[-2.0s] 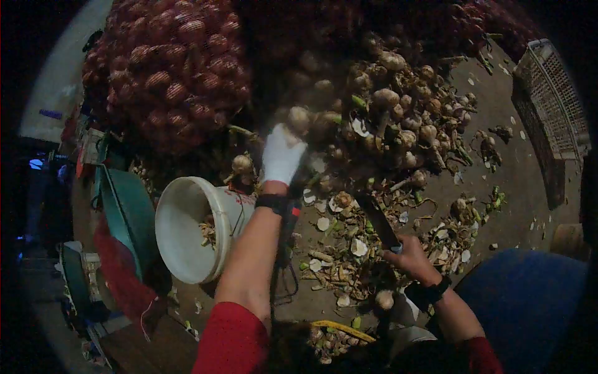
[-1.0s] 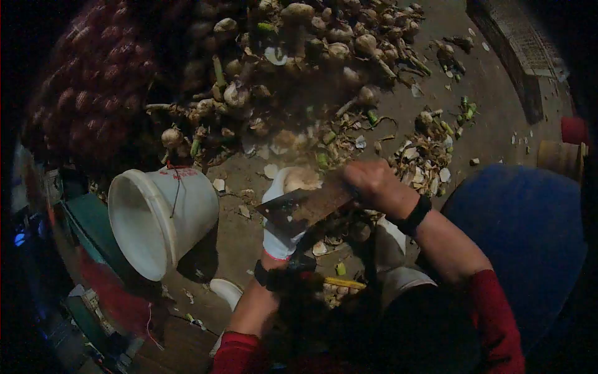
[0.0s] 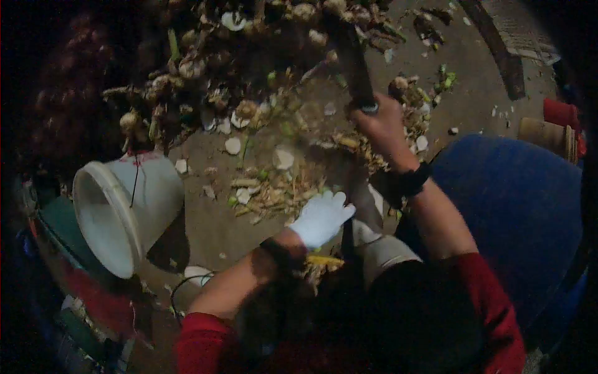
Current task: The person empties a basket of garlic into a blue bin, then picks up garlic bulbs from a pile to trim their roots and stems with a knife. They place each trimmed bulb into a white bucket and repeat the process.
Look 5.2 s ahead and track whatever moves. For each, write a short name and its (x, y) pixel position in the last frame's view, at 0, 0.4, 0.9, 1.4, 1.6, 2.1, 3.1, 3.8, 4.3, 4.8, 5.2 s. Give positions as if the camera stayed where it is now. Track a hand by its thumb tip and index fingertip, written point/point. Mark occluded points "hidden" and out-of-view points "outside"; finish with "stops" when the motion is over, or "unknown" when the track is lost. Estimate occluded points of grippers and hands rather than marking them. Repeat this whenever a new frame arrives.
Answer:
cleaver knife: (355, 65) (407, 54) (380, 54) (291, 86) (290, 98) (313, 81) (268, 146) (252, 178) (271, 179) (304, 106) (295, 106)
garlic bulb: hidden hidden hidden hidden hidden hidden (251, 150) (261, 150) (249, 157) (243, 153) (309, 273)
left hand: (337, 223)/(347, 207) (337, 220)/(339, 196) (292, 176)/(264, 133) (86, 235)/(71, 220) (111, 120)/(96, 102) (100, 209)/(83, 183) (257, 156)/(263, 126) (268, 162)/(255, 141) (269, 168)/(258, 148) (258, 163)/(239, 129) (224, 182)/(221, 158)
right hand: (350, 109)/(353, 100) (407, 82)/(414, 73) (365, 91)/(368, 89) (292, 146)/(306, 142) (295, 150)/(310, 143) (307, 123)/(316, 121) (302, 158)/(300, 136) (318, 179)/(311, 159) (315, 154)/(316, 141) (306, 147)/(310, 132) (310, 143)/(316, 131)

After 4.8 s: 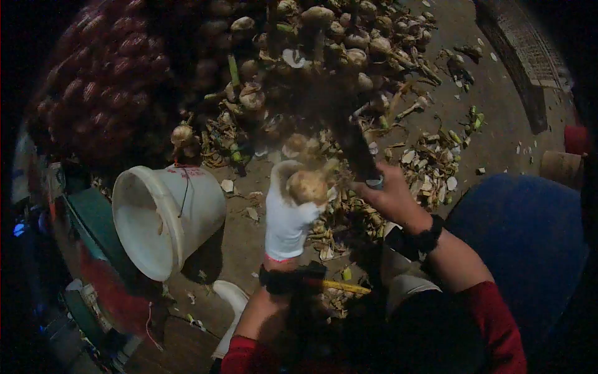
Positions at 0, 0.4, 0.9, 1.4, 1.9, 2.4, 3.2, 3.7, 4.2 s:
cleaver knife: (355, 148) (345, 145) (350, 151) (335, 194) (315, 228) (375, 143) (362, 150) (317, 198) (347, 152)
garlic bulb: (307, 187) (350, 294) hidden hidden hidden hidden hidden hidden hidden
garlic bulb: hidden hidden (319, 174) (320, 188) (315, 194) (307, 195) hidden hidden hidden
left hand: (323, 197)/(304, 164) (284, 208)/(282, 187) (326, 175)/(312, 156) (341, 211)/(323, 173) (326, 215)/(305, 187) (324, 199)/(299, 166) (334, 269)/(334, 262) (273, 226)/(273, 207) (279, 207)/(266, 189)
right hand: (355, 185)/(358, 171) (356, 180)/(362, 169) (347, 184)/(354, 166) (354, 204)/(358, 189) (357, 205)/(356, 190) (360, 183)/(360, 167) (366, 183)/(370, 174) (346, 195)/(341, 176) (351, 184)/(356, 174)

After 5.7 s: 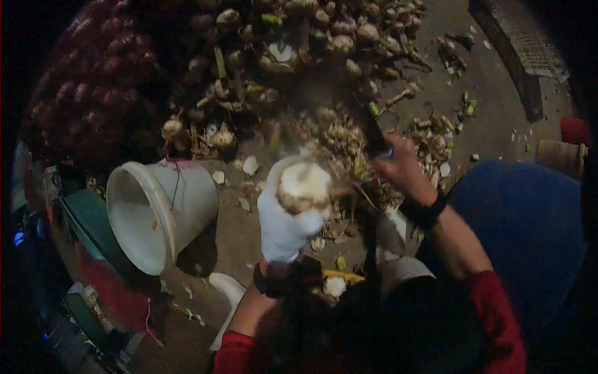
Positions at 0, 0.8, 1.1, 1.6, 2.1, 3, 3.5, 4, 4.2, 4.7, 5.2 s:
cleaver knife: (366, 123) (357, 112) (360, 118) (295, 182) (340, 163) (339, 132) (314, 174) (293, 193) (336, 154) (349, 140) (365, 121)
garlic bulb: hidden hidden (280, 129) (302, 161) (322, 208) (325, 276) hidden hidden hidden hidden hidden
garlic bulb: hidden hidden hidden hidden hidden (230, 168) (294, 156) (294, 168) (299, 193) (288, 187) hidden
garlic bulb: hidden hidden hidden hidden hidden hidden (359, 232) (359, 232) (359, 232) (359, 232) (338, 260)
left hand: (333, 205)/(299, 155) (310, 252)/(308, 239) (284, 139)/(264, 122) (307, 187)/(309, 164) (334, 204)/(312, 164) (240, 161)/(239, 160) (306, 171)/(289, 136) (304, 201)/(295, 173) (317, 198)/(297, 169) (304, 195)/(286, 168) (364, 240)/(374, 229)
right hand: (374, 151)/(369, 139) (363, 143)/(368, 140) (355, 156)/(359, 147) (351, 187)/(346, 171) (362, 155)/(361, 143) (348, 166)/(353, 162) (339, 171)/(343, 160) (349, 179)/(347, 169) (362, 162)/(358, 153) (358, 168)/(364, 159) (364, 159)/(369, 159)

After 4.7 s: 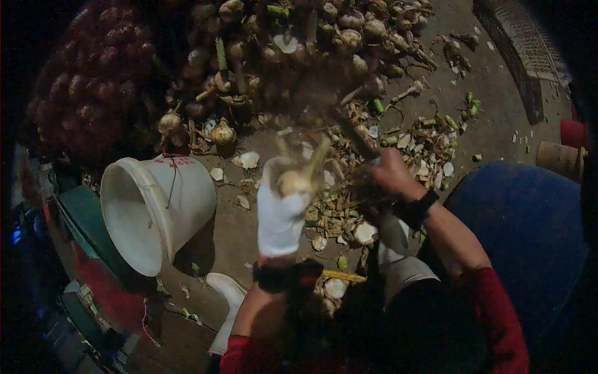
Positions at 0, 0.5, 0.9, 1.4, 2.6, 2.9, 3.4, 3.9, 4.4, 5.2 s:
cleaver knife: (354, 137) (372, 118) (365, 124) (338, 149) (348, 130) (351, 125) (338, 118) (299, 200) (348, 153) (385, 99)
garlic bulb: (365, 233) (345, 262) (326, 286) hidden hidden hidden hidden hidden hidden hidden
garlic bulb: hidden hidden hidden (294, 152) (301, 181) (322, 298) hidden hidden hidden hidden
garlic bulb: hidden hidden hidden hidden hidden hidden (314, 156) (311, 165) (332, 219) hidden
left hand: (312, 193)/(291, 164) (367, 240)/(377, 229) (318, 295)/(335, 275) (306, 161)/(290, 127) (316, 178)/(290, 148) (302, 244)/(303, 226) (307, 155)/(291, 140) (324, 186)/(318, 154) (342, 211)/(308, 165) (338, 210)/(334, 200)
right hand: (364, 165)/(369, 157) (370, 157)/(375, 156) (366, 158)/(369, 152) (354, 177)/(356, 164) (351, 169)/(349, 153) (364, 159)/(365, 146) (333, 156)/(337, 150) (356, 195)/(356, 179) (373, 155)/(369, 144) (386, 141)/(386, 134)

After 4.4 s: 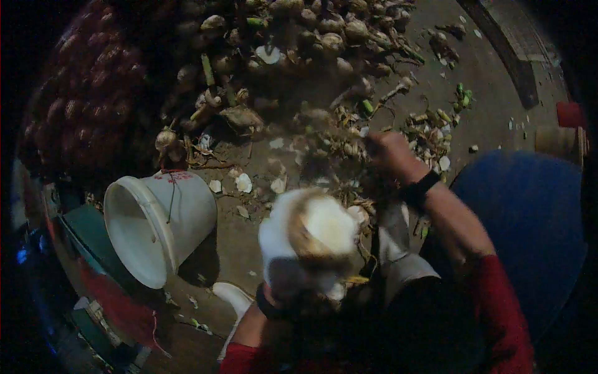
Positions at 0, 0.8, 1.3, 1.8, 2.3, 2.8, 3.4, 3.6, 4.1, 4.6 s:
cleaver knife: (338, 157) (370, 99) (369, 119) (291, 190) (405, 103) (364, 99) (343, 108) (315, 121) (317, 171) (298, 199)
garlic bulb: (358, 217) (358, 217) (327, 221) hidden hidden hidden hidden hidden hidden hidden
small garlic bulb: hidden hidden hidden hidden hidden (208, 188) (141, 218) stops
garlic bulb: hidden hidden hidden hidden hidden hidden (217, 141) (304, 159) (303, 162) (300, 173)
left hand: (328, 216)/(294, 173) (331, 214)/(327, 205) (329, 229)/(329, 204) (334, 321)/(339, 310) (339, 128)/(340, 112) (206, 206)/(199, 178) (221, 141)/(207, 140) (296, 159)/(282, 149) (326, 178)/(286, 139) (303, 190)/(288, 161)
right hand: (364, 156)/(358, 146) (374, 142)/(375, 134) (362, 153)/(366, 151) (323, 169)/(313, 159) (402, 136)/(405, 122) (355, 136)/(359, 135) (339, 151)/(347, 143) (318, 160)/(322, 154) (348, 171)/(351, 156) (355, 192)/(344, 173)

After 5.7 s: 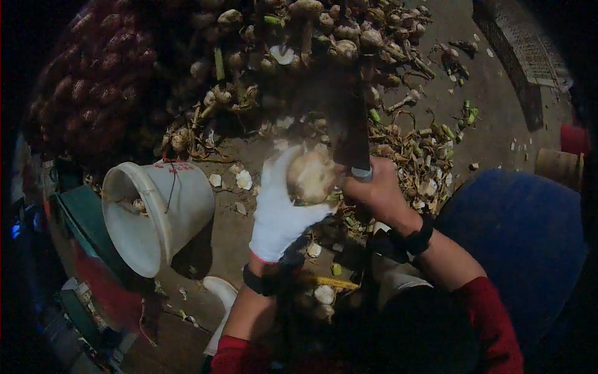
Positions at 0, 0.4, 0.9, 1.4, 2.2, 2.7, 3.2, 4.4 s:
cleaver knife: (352, 126) (335, 150) (333, 146) (287, 173) (345, 132) (374, 115) (346, 138) (280, 199)
garlic bulb: (312, 176) (286, 207) (349, 237) (349, 237) (349, 237) hidden hidden hidden
left hand: (327, 200)/(296, 149) (279, 204)/(284, 180) (229, 99)/(209, 80) (303, 175)/(298, 147) (311, 175)/(293, 141) (345, 251)/(352, 236) (300, 302)/(300, 290) (294, 182)/(271, 148)
right hand: (337, 181)/(337, 174) (353, 177)/(354, 162) (346, 177)/(351, 169) (342, 182)/(336, 162) (351, 161)/(351, 147) (369, 150)/(372, 144) (343, 175)/(347, 171) (341, 196)/(336, 182)

